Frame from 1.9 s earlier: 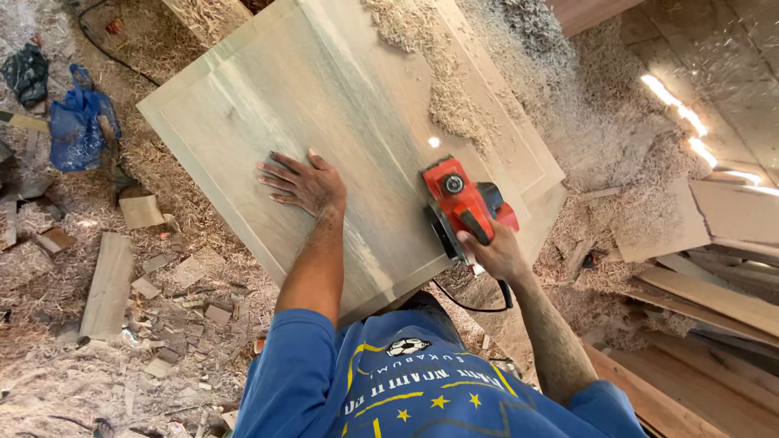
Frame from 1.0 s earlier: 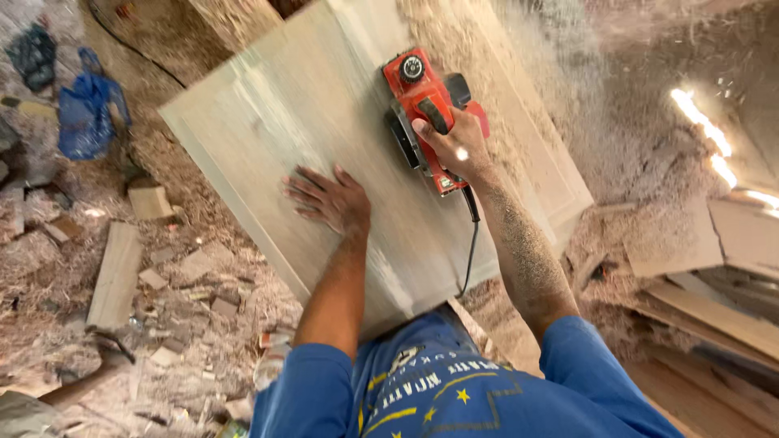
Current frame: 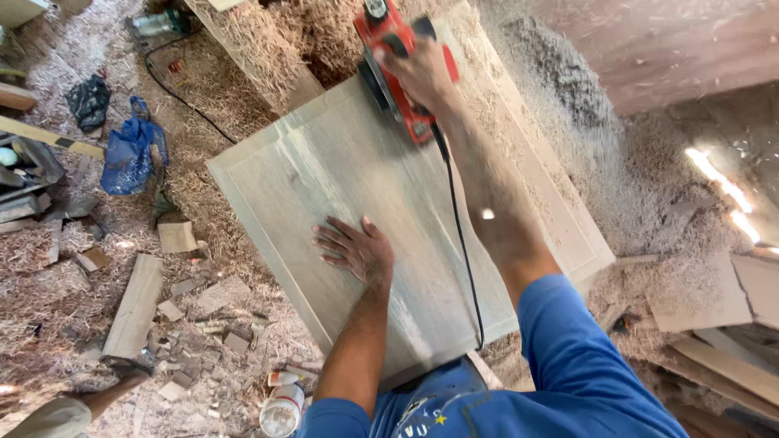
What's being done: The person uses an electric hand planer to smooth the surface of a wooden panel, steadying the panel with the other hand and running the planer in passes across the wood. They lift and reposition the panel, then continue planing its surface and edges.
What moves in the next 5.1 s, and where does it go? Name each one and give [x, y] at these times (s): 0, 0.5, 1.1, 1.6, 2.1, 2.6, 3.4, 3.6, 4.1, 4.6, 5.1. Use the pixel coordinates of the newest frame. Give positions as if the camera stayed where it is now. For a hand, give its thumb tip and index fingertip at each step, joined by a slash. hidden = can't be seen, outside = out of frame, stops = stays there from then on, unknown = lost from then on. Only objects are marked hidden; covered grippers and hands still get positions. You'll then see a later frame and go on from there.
red electric hand planer: [400, 67] [537, 297] [533, 288] [506, 221] [473, 155] [442, 97] [547, 276] [569, 323] [544, 278] [517, 209] [486, 142]
right hand: [373, 50]/[389, 63] [532, 320]/[538, 323] [527, 314]/[536, 312] [498, 239]/[508, 238] [460, 156]/[476, 160] [421, 87]/[439, 102] [545, 298]/[548, 285] [566, 352]/[571, 357] [540, 302]/[550, 311] [507, 222]/[514, 217] [474, 140]/[487, 146]

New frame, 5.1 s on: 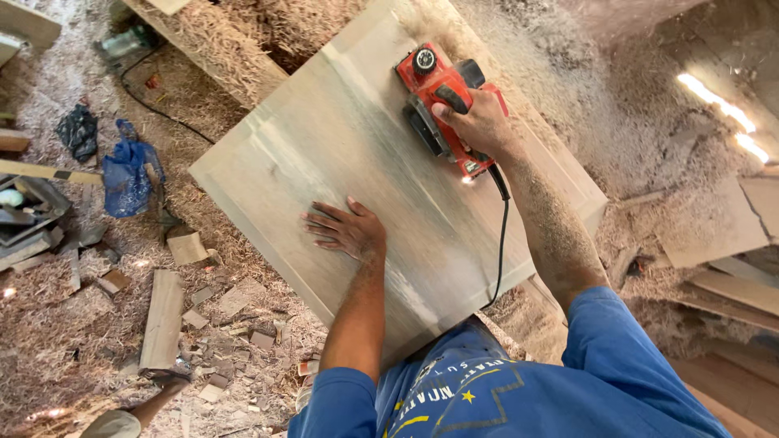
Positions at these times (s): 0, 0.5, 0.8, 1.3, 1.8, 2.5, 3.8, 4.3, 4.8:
red electric hand planer: [447, 107] [404, 54] [387, 33] [425, 128] [573, 387] [548, 388] outside outside [538, 369]
wooden panel with grey streaks: [383, 180] [383, 180] [383, 180] [383, 180] [385, 203] [350, 223] hidden [440, 146] [393, 179]
left hand: [350, 197]/[312, 204] [351, 198]/[313, 205] [351, 197]/[314, 205] [354, 195]/[315, 202] [327, 241]/[283, 258] [283, 288]/[272, 284] unknown
right hand: [434, 107]/[450, 112] [384, 44]/[407, 59] [359, 22]/[380, 33] [418, 134]/[415, 112] [566, 393]/[571, 392] [555, 396]/[558, 412] outside outside [537, 403]/[542, 392]

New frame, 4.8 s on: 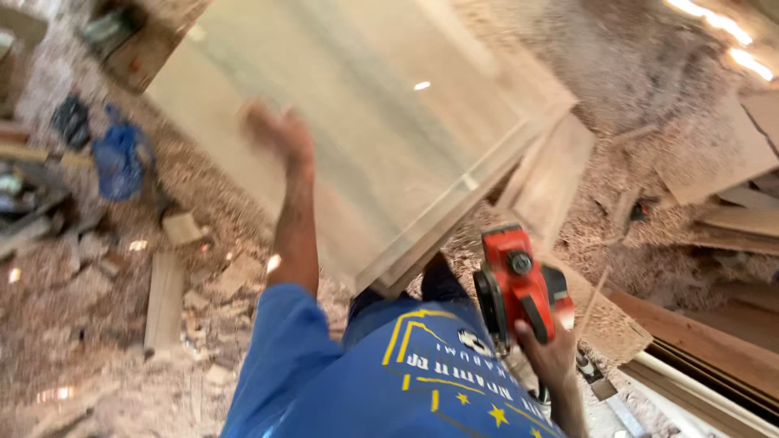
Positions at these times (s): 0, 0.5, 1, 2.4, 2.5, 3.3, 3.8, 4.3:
red electric hand planer: [519, 292] [419, 265] [398, 279] [332, 238] [330, 233] [269, 183] [237, 160] [212, 131]
wooden panel with grey streaks: [353, 109] [389, 112] [393, 94] stops
left hand: [291, 106]/[266, 93] [290, 193]/[301, 194] [277, 187]/[284, 187] [286, 194]/[288, 191] [288, 201]/[288, 199] unknown
right hand: [518, 325]/[526, 318] [422, 305]/[436, 280] [402, 311]/[416, 300] [324, 254]/[338, 241] [323, 245]/[338, 237] [253, 187]/[278, 190] [216, 157]/[245, 165] [186, 130]/[221, 136]

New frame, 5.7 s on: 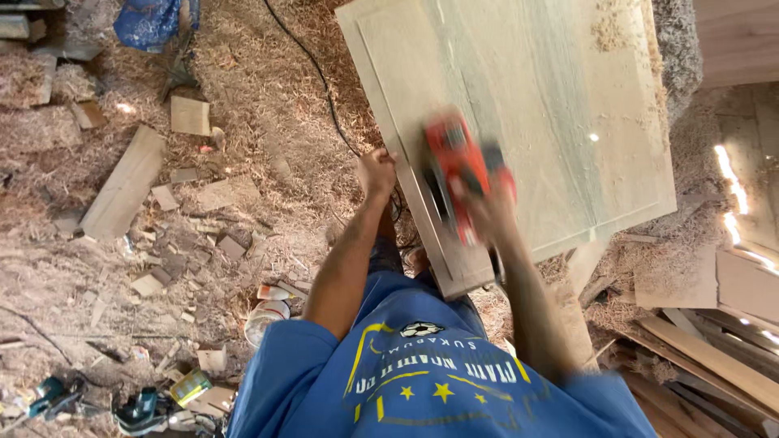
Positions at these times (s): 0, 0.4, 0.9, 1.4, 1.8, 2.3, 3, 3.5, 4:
red electric hand planer: [464, 173] [493, 274] [476, 225] [454, 157] [436, 99] [418, 38] [461, 107] [507, 268] [495, 233]
left hand: [389, 154]/[391, 153] [386, 142]/[382, 138] [387, 139]/[384, 137] [390, 143]/[386, 143] [384, 148]/[389, 144] [395, 150]/[390, 155] [391, 152]/[393, 148] [386, 139]/[380, 138] [389, 140]/[385, 139]
right hand: [456, 185]/[457, 172] [491, 301]/[495, 294] [468, 239]/[474, 240] [442, 161]/[449, 160] [421, 92]/[433, 110] [397, 25]/[411, 43] [450, 108]/[450, 94] [503, 292]/[505, 290] [486, 247]/[491, 250]

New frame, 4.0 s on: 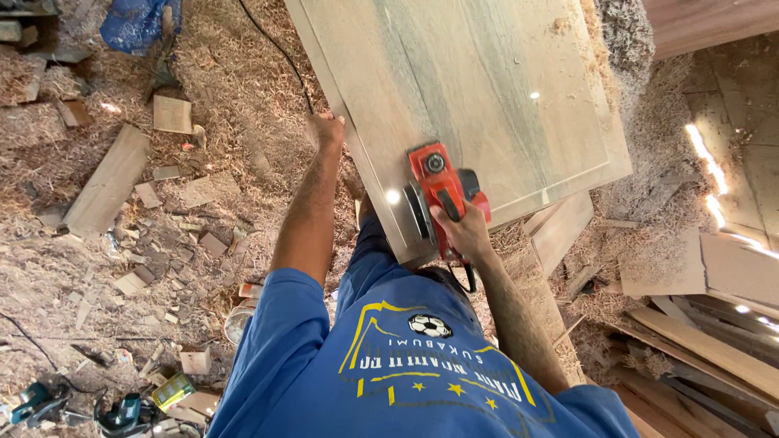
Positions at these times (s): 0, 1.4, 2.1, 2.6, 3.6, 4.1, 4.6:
red electric hand planer: [444, 197] [381, 33] outside [461, 191] [441, 160] [417, 96] [388, 24]
left hand: [343, 115]/[340, 115] [345, 120]/[343, 123] [349, 123]/[342, 126] [348, 99]/[341, 107] [342, 93]/[328, 109] [343, 99]/[336, 116] [344, 100]/[341, 120]
right hand: [435, 210]/[442, 216] [362, 22]/[375, 39] outside [457, 214]/[459, 202] [432, 171]/[441, 179] [406, 99]/[415, 103] [370, 16]/[384, 32]

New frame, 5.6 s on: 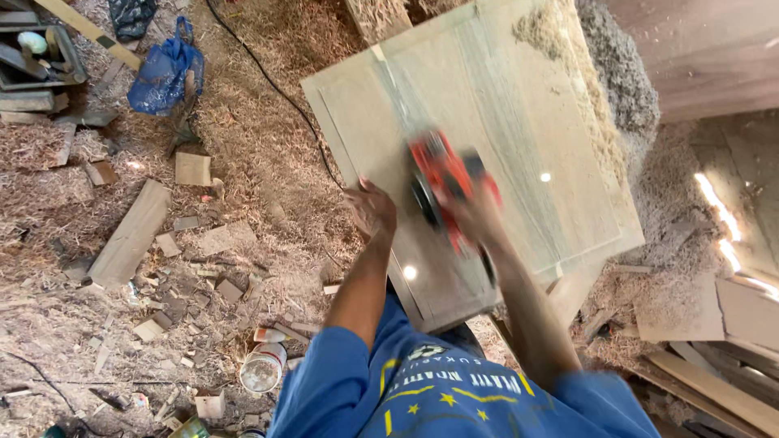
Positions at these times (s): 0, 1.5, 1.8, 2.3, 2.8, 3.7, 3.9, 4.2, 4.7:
red electric hand planer: [448, 189] [455, 200] [441, 165] [417, 112] [400, 61] [510, 298] [503, 285] [490, 249] [466, 181]
left hand: [364, 179]/[355, 191] [361, 177]/[350, 190] [359, 180]/[353, 191] [361, 179]/[354, 191] [364, 182]/[352, 193] [372, 171]/[341, 168] stops
right hand: [442, 201]/[430, 187] [446, 208]/[453, 208] [429, 167]/[439, 172] [401, 107]/[415, 118] [378, 51]/[391, 62] [509, 325]/[513, 323] [501, 309]/[508, 309] [485, 266]/[492, 273] [454, 187]/[466, 190]

